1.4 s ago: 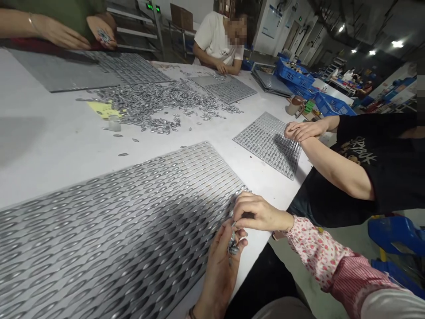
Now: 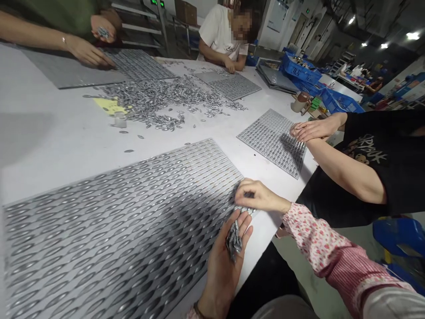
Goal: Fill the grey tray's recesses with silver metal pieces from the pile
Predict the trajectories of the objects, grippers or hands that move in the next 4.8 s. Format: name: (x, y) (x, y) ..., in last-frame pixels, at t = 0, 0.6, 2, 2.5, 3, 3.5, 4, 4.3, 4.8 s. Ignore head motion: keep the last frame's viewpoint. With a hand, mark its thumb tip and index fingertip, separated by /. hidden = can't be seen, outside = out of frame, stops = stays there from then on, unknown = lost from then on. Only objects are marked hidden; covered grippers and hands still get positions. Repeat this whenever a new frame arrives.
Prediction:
handful of silver metal pieces: (233, 239) (235, 245) hidden hidden (227, 250) (227, 244) (229, 243) stops
right hand: (234, 203)/(236, 203) (245, 185)/(244, 186) (229, 218)/(232, 219) (208, 198)/(215, 199) (216, 204)/(222, 204) (223, 209)/(228, 210) (217, 191)/(225, 192) (220, 207)/(224, 208) (232, 206)/(236, 206)

